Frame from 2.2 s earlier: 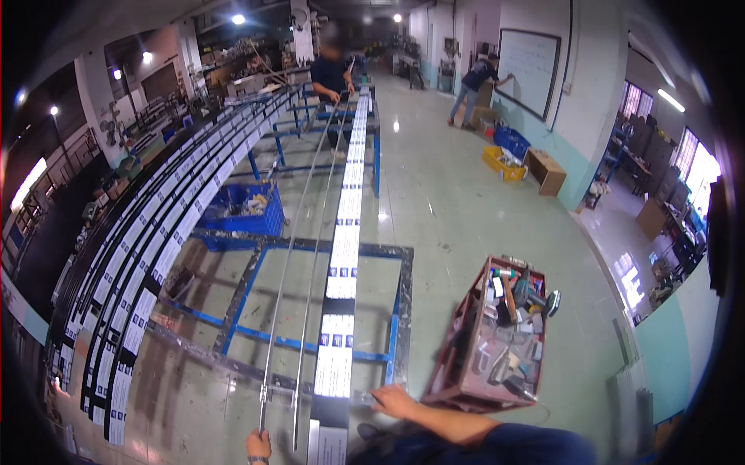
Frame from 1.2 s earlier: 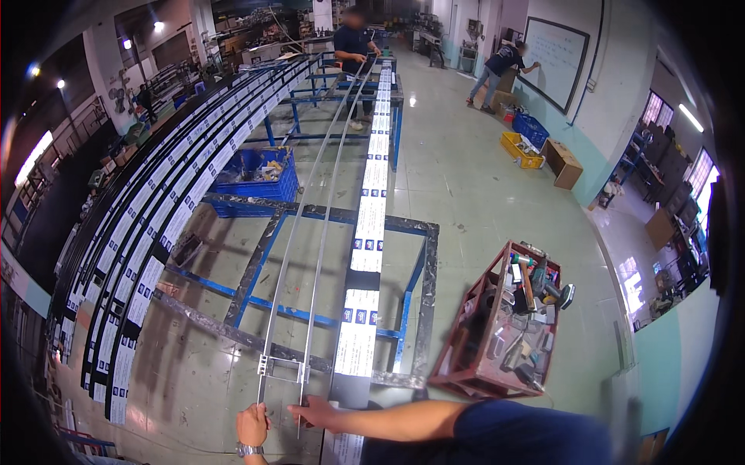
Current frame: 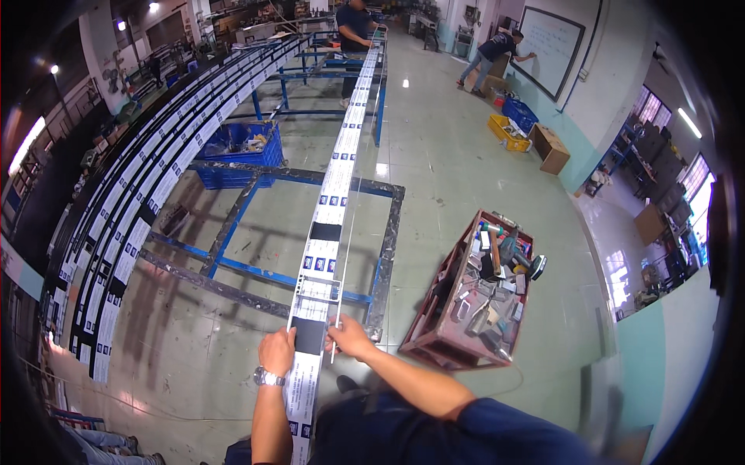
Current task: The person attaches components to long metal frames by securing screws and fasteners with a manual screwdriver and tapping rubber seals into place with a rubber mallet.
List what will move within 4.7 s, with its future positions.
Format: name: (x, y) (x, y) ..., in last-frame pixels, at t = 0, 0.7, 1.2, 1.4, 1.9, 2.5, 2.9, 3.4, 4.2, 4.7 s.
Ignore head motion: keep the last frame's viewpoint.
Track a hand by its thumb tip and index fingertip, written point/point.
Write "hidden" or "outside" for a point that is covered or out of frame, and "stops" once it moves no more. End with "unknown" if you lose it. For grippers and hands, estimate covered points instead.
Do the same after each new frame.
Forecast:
long twin-rod metal frame with cross brackets: (334, 209) (320, 242) (311, 253) (313, 251) (311, 251) (311, 257) (312, 259) (314, 254) (321, 221) (316, 249)
left hand: (294, 331)/(288, 338) (289, 326)/(283, 335) (283, 341)/(279, 347) (283, 347)/(278, 353) (278, 358)/(275, 364) (280, 368)/(277, 373) (279, 370)/(276, 375) (282, 374)/(277, 378) (284, 327)/(284, 329) (284, 331)/(284, 334)
right hand: (329, 329)/(329, 321) (325, 326)/(325, 323) (318, 341)/(323, 342) (318, 347)/(327, 346) (313, 358)/(327, 354) (315, 369)/(329, 364) (313, 370)/(323, 361) (309, 335)/(337, 322) (313, 336)/(326, 327) (314, 339)/(328, 327)

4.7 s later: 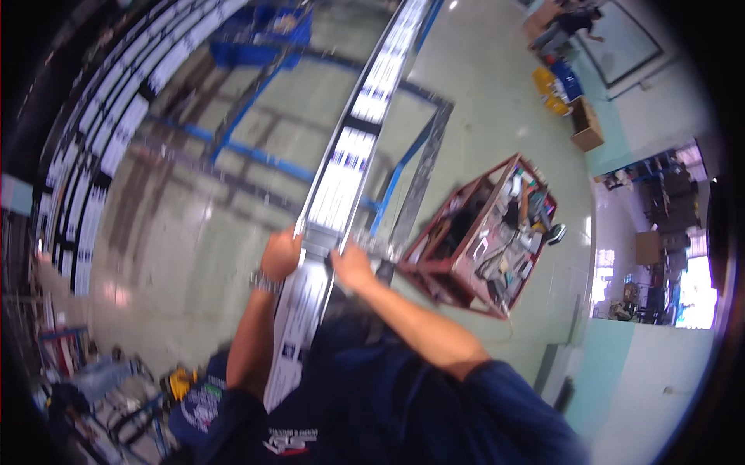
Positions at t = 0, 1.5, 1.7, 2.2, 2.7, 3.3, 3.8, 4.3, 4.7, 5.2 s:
long twin-rod metal frame with cross brackets: (359, 142) (369, 120) (370, 119) (369, 122) (365, 121) (365, 119) (363, 125) (363, 153) (353, 154) (362, 154)
left hand: (301, 235)/(300, 238) (316, 216)/(308, 221) (313, 205)/(309, 216) (312, 208)/(310, 220) (311, 211)/(310, 221) (311, 210)/(311, 219) (312, 204)/(310, 216) (310, 205)/(302, 217) (309, 200)/(299, 213) (314, 204)/(306, 212)
right hand: (334, 249)/(350, 236) (337, 249)/(347, 240) (338, 248)/(347, 239) (347, 209)/(358, 212) (343, 213)/(354, 213) (344, 214)/(354, 210) (348, 206)/(357, 207) (450, 342)/(449, 348) (449, 367)/(449, 366) (414, 282)/(408, 278)

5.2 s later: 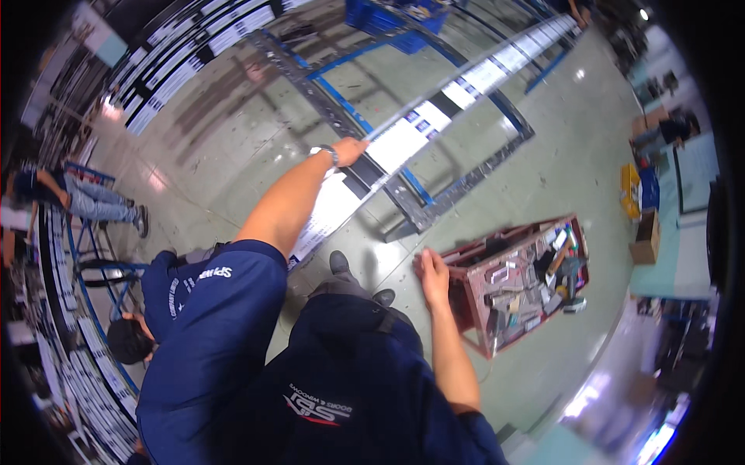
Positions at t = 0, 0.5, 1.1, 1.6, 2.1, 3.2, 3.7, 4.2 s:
long twin-rod metal frame with cross brackets: (428, 119) (394, 121) (378, 118) (405, 114) (399, 122) (424, 118) (418, 108) (409, 114)
green-headed mallet with wooden handle: (560, 256) (560, 256) (560, 256) (560, 256) (560, 256) (578, 173) (425, 145) (414, 142)
left hand: (368, 140)/(359, 148) (291, 199)/(274, 180) (228, 307)/(227, 306) (226, 312)/(226, 311) (211, 299)/(211, 302) (219, 303)/(217, 304) (227, 309)/(224, 309) (227, 311)/(225, 310)
right hand: (426, 249)/(422, 247) (377, 154)/(395, 139) (357, 174)/(372, 156) (351, 175)/(370, 162) (497, 242)/(510, 240) (567, 182)/(567, 179) (421, 150)/(422, 141) (414, 149)/(414, 141)

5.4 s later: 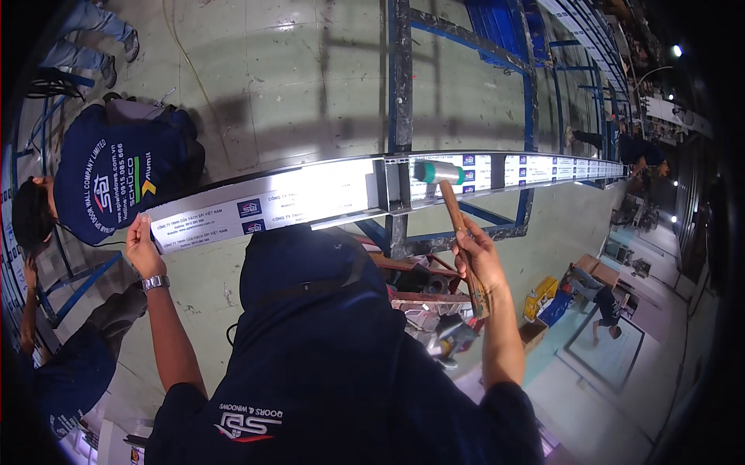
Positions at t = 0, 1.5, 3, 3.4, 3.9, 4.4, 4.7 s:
long twin-rod metal frame with cross brackets: (475, 172) (478, 175) (514, 179) (522, 173) (524, 178) stops
green-headed mallet with wooden handle: (456, 219) (418, 329) stops
left hand: (144, 219)/(142, 215) (403, 153)/(384, 152) (388, 172)/(370, 160) (381, 161)/(366, 152) (377, 159)/(374, 151) stops
right hand: (457, 234)/(457, 214) (416, 221)/(409, 220) (384, 196)/(374, 204) (382, 191)/(371, 198) (379, 191)/(370, 194) (381, 187)/(369, 188) (384, 190)/(367, 196)

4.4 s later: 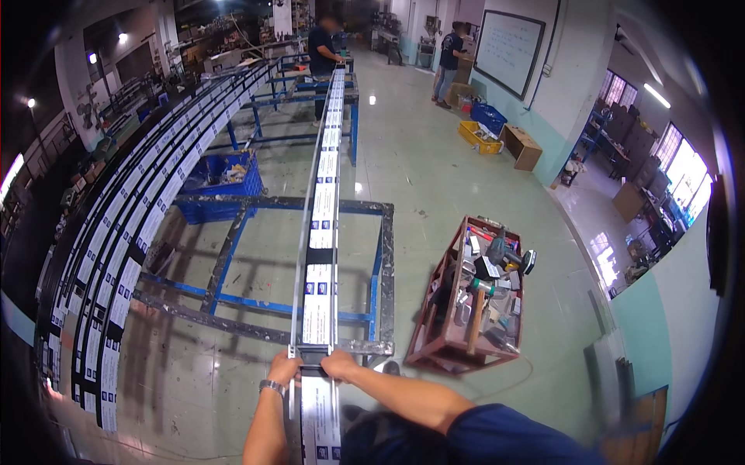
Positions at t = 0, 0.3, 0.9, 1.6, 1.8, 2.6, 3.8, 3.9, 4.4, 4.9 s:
long twin-rod metal frame with cross brackets: (319, 242) (320, 242) (320, 239) (322, 240) (314, 258) (314, 307) (299, 316) (306, 304) (308, 301) (302, 327)
left hand: (302, 361)/(300, 357) (302, 362)/(301, 361) (302, 361)/(300, 362) (303, 364)/(300, 364) (306, 363)/(300, 359) (317, 366)/(304, 366) outside outside outside outside
right hand: (326, 362)/(329, 368) (327, 362)/(331, 373) (326, 361)/(331, 373) (327, 366)/(334, 378) (328, 363)/(334, 369) (344, 356)/(346, 365) (338, 357)/(341, 363) (339, 358)/(342, 366) (338, 358)/(339, 365) (341, 345)/(339, 354)

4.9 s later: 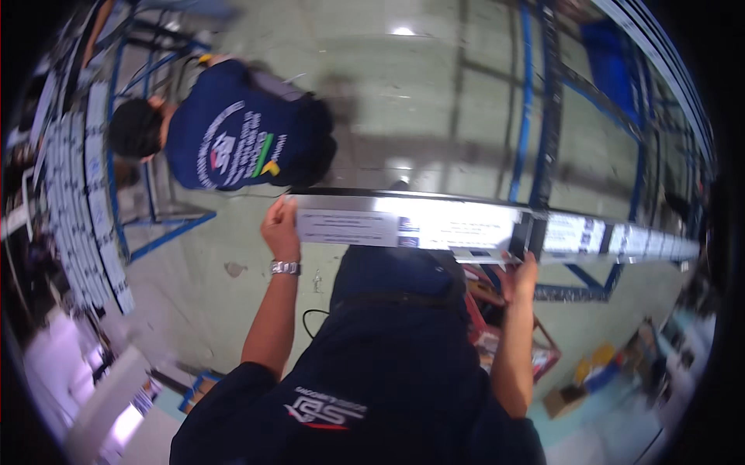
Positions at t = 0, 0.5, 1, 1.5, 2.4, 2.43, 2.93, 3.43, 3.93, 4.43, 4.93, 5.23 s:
long twin-rod metal frame with cross brackets: (576, 236) (584, 237) (576, 231) (564, 233) (562, 234) (562, 234) (601, 246) (619, 241) (623, 244) stops
left hand: (289, 202)/(284, 198) (391, 151)/(388, 133) (526, 214)/(513, 198) (529, 216)/(515, 199) (530, 219)/(518, 199) (530, 219)/(518, 200) (525, 222)/(516, 208) (518, 210)/(505, 195) stops
right hand: (527, 250)/(514, 243) (516, 247)/(501, 248) (518, 241)/(500, 246) (516, 243)/(502, 246) (512, 245)/(501, 245) (512, 245)/(500, 245) (512, 248)/(512, 246) (508, 235)/(495, 240) (507, 231)/(490, 239) (498, 227)/(486, 229) (504, 230)/(490, 235) (505, 231)/(490, 233)

